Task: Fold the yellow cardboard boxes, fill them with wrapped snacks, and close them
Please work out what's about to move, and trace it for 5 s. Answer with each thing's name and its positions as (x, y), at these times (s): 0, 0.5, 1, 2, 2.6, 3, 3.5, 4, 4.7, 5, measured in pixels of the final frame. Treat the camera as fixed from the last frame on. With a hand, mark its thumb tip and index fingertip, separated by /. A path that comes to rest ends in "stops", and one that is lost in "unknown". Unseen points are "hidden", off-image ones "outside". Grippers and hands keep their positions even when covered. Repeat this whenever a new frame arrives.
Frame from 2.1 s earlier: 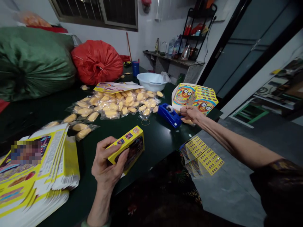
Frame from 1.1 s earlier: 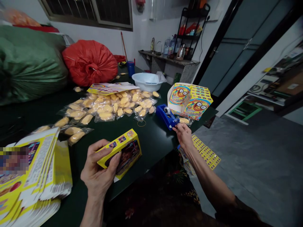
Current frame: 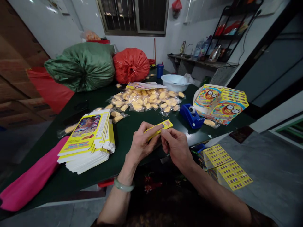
yellow cardboard box: (160, 131) (152, 133) (152, 142) (126, 129) (134, 127) (142, 128) (139, 129) (137, 131) (136, 125) (132, 127)
bunch of wrapped yellow snacks: hidden hidden hidden (140, 101) (146, 75) (139, 98) (135, 109) (129, 113) (132, 123) (126, 123)
left hand: (158, 133)/(162, 127) (146, 122)/(145, 119) (128, 126)/(126, 124) (116, 131)/(113, 127) (126, 114)/(122, 114) (132, 116)/(129, 109) (135, 117)/(133, 123) (123, 123)/(120, 118) (125, 123)/(120, 116) (118, 126)/(110, 122)
right hand: (161, 129)/(164, 140) (162, 147)/(163, 139) (163, 139)/(157, 140) (135, 103)/(140, 100) (147, 80)/(150, 76) (141, 103)/(144, 101) (138, 110)/(136, 106) (134, 93)/(131, 94) (138, 119)/(139, 122) (134, 117)/(126, 117)

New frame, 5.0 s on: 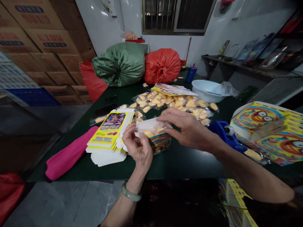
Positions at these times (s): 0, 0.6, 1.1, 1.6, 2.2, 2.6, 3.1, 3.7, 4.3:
yellow cardboard box: (158, 139) (146, 155) (153, 140) (161, 140) (163, 141) (164, 136) (163, 137) (161, 134) (167, 136)
bunch of wrapped yellow snacks: (151, 133) (146, 156) hidden hidden hidden hidden hidden hidden hidden
pair of wrapped yellow snacks: hidden (159, 123) (174, 102) (152, 124) (157, 121) (167, 111) (160, 128) (158, 130) (165, 134)
left hand: (143, 134)/(137, 129) (130, 157)/(122, 157) (137, 133)/(136, 129) (147, 126)/(141, 118) (148, 129)/(155, 121) (147, 129)/(152, 118) (149, 129)/(150, 123) (151, 128)/(141, 126) (153, 132)/(156, 129)
right hand: (162, 130)/(153, 127) (159, 121)/(163, 123) (174, 100)/(177, 102) (167, 127)/(162, 115) (163, 122)/(166, 125) (167, 118)/(173, 111) (169, 126)/(166, 130) (169, 133)/(161, 134) (182, 129)/(177, 127)

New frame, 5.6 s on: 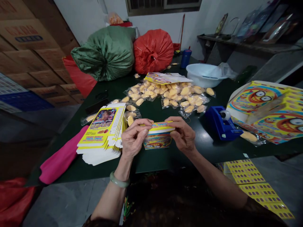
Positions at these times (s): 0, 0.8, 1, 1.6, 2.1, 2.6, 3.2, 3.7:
yellow cardboard box: (158, 135) (159, 129) (160, 129) (160, 129) (159, 130) (158, 132) (154, 131) (281, 87)
strip of clear tape: hidden hidden hidden (234, 138) (177, 136) (161, 132) hidden hidden
left hand: (148, 132)/(152, 130) (157, 129)/(149, 123) (158, 128)/(150, 122) (159, 128)/(151, 124) (157, 129)/(150, 126) (158, 132)/(156, 126) (146, 128)/(148, 121) (162, 130)/(160, 126)
right hand: (171, 130)/(167, 127) (239, 124)/(242, 130) (231, 123)/(237, 128) (232, 134)/(237, 138) (179, 137)/(180, 144) (159, 131)/(166, 140) (164, 135)/(171, 135) outside

